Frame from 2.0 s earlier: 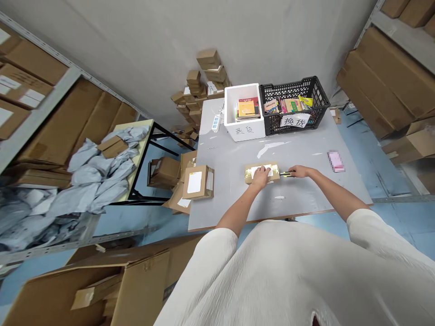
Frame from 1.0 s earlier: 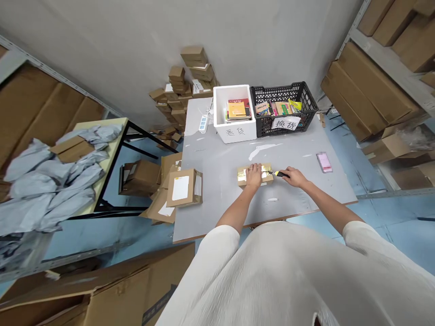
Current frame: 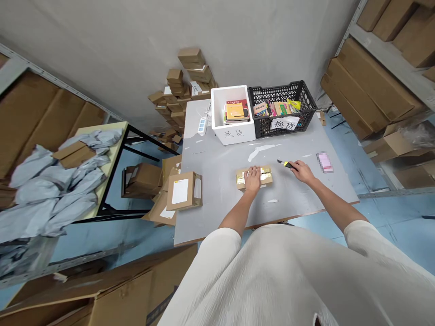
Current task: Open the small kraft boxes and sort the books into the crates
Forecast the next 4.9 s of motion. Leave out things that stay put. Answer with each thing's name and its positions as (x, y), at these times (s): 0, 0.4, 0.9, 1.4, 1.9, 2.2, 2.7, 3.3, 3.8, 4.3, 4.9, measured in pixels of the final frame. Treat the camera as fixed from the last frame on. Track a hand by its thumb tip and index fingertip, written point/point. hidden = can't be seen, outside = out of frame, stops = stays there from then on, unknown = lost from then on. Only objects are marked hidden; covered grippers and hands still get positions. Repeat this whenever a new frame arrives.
yellow and black utility knife: (287, 165) (280, 169) (260, 168) (270, 173) (270, 167) (272, 168) (275, 175) (280, 175) (275, 175) (283, 183) (280, 176)
left hand: (259, 176)/(260, 166) (260, 178)/(259, 169) (253, 185)/(253, 180) (250, 182)/(250, 178) (268, 186)/(256, 172) (258, 192)/(262, 174) (263, 187)/(265, 179) (264, 189)/(265, 179) (263, 188)/(265, 179) (263, 188)/(265, 179) (261, 180)/(264, 167)
right hand: (290, 170)/(286, 164) (282, 172)/(280, 168) (263, 171)/(262, 169) (271, 176)/(271, 174) (270, 171)/(271, 171) (272, 170)/(273, 170) (276, 176)/(276, 179) (283, 177)/(282, 177) (278, 177)/(279, 178) (279, 188)/(284, 188) (283, 178)/(282, 181)

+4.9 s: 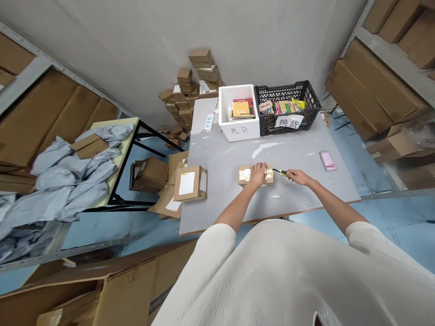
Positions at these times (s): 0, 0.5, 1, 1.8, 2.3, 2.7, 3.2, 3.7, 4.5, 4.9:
small taped kraft box: (256, 175) (256, 175) (256, 175) (262, 175) (269, 174) (270, 170) (272, 174) (272, 169) stops
yellow and black utility knife: (283, 172) (281, 176) (291, 164) (279, 168) (289, 166) (288, 169) (293, 161) (290, 158) (269, 165) (270, 163)
left hand: (265, 175)/(267, 163) (265, 175)/(268, 164) (265, 173)/(267, 165) (254, 182)/(247, 170) (260, 177)/(253, 168) (263, 181)/(257, 172) (260, 174)/(253, 170) unknown
right hand: (286, 174)/(285, 177) (283, 179)/(280, 174) (294, 169)/(293, 163) (278, 171)/(279, 170) (288, 168)/(289, 169) (287, 169)/(287, 172) (292, 164)/(293, 166) (291, 161)/(289, 162) (272, 166)/(271, 166) (274, 164)/(272, 164)

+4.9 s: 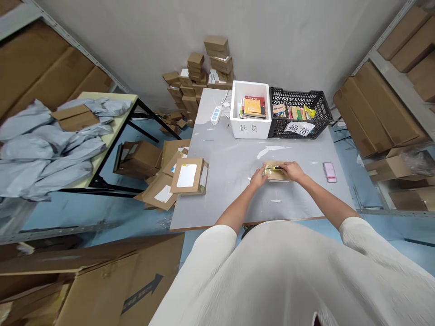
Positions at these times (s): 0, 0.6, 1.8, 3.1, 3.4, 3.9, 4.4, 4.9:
yellow and black utility knife: (277, 168) (277, 168) (292, 169) (284, 169) (282, 168) (294, 169) (299, 169) (299, 169)
left hand: (268, 175)/(265, 164) (268, 175)/(265, 164) (268, 176)/(272, 164) (270, 176)/(273, 163) (270, 176)/(274, 164) (270, 177)/(273, 165) (272, 178)/(276, 167) (282, 180)/(284, 171)
right hand: (281, 169)/(279, 169) (283, 170)/(280, 169) (297, 171)/(294, 172) (290, 171)/(287, 170) (289, 172)/(286, 170) (299, 171)/(296, 170) (306, 171)/(301, 170) (306, 171)/(301, 171)

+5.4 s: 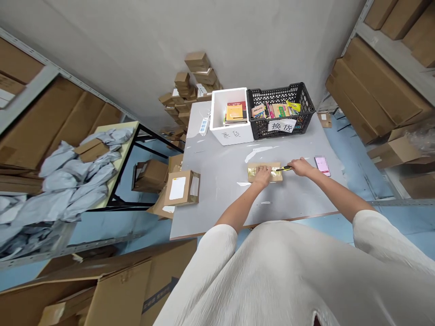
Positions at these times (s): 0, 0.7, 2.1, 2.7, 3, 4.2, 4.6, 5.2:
yellow and black utility knife: (285, 168) (290, 172) (292, 170) (288, 174) (289, 173) (275, 165) (270, 168) (270, 174)
left hand: (268, 182)/(271, 171) (268, 182)/(270, 171) (274, 173)/(275, 168) (272, 170)/(276, 164) (272, 172)/(275, 163) (267, 183)/(266, 173) (258, 183)/(258, 178) (265, 182)/(254, 172)
right hand: (291, 167)/(289, 169) (293, 172)/(290, 174) (296, 172)/(294, 172) (291, 177)/(288, 173) (291, 176)/(288, 172) (277, 169)/(276, 165) (271, 172)/(271, 170) (267, 177)/(268, 176)

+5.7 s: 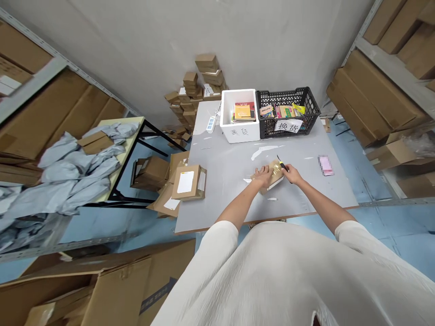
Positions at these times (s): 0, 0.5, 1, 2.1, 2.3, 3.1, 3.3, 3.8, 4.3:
yellow and black utility knife: (283, 165) (285, 171) (289, 172) (287, 174) (287, 175) (290, 172) (290, 175) stops
left hand: (269, 188)/(274, 170) (271, 183)/(273, 175) (273, 183)/(274, 176) (273, 185)/(275, 177) (273, 185)/(275, 177) (271, 174)/(274, 167) stops
right hand: (282, 169)/(283, 169) (284, 171)/(284, 174) (293, 173)/(291, 173) (292, 175)/(289, 175) (292, 175)/(288, 176) (294, 174)/(290, 173) (292, 178)/(288, 174) stops

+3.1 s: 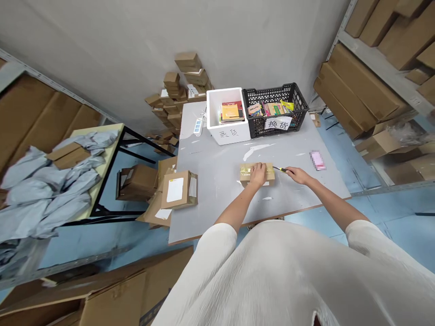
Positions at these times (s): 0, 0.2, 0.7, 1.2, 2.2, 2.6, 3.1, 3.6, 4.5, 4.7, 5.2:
yellow and black utility knife: (283, 170) (283, 173) (281, 175) (281, 174) (284, 173) (284, 171) (283, 172) (289, 168) (291, 171) (289, 167) (294, 173)
left hand: (264, 173)/(267, 166) (264, 172)/(267, 164) (265, 173)/(264, 168) (265, 172)/(265, 165) (264, 173)/(264, 166) (264, 173)/(263, 167) (264, 174)/(263, 168) (265, 177)/(263, 168) (256, 187)/(252, 174) (257, 186)/(253, 174) (253, 182)/(247, 170)
right hand: (287, 172)/(284, 171) (285, 176)/(282, 172) (284, 178)/(280, 173) (283, 177)/(280, 173) (286, 176)/(282, 171) (286, 175)/(283, 170) (284, 175)/(280, 171) (292, 173)/(291, 169) (291, 177)/(293, 173) (286, 174)/(286, 170) (277, 176)/(275, 168)

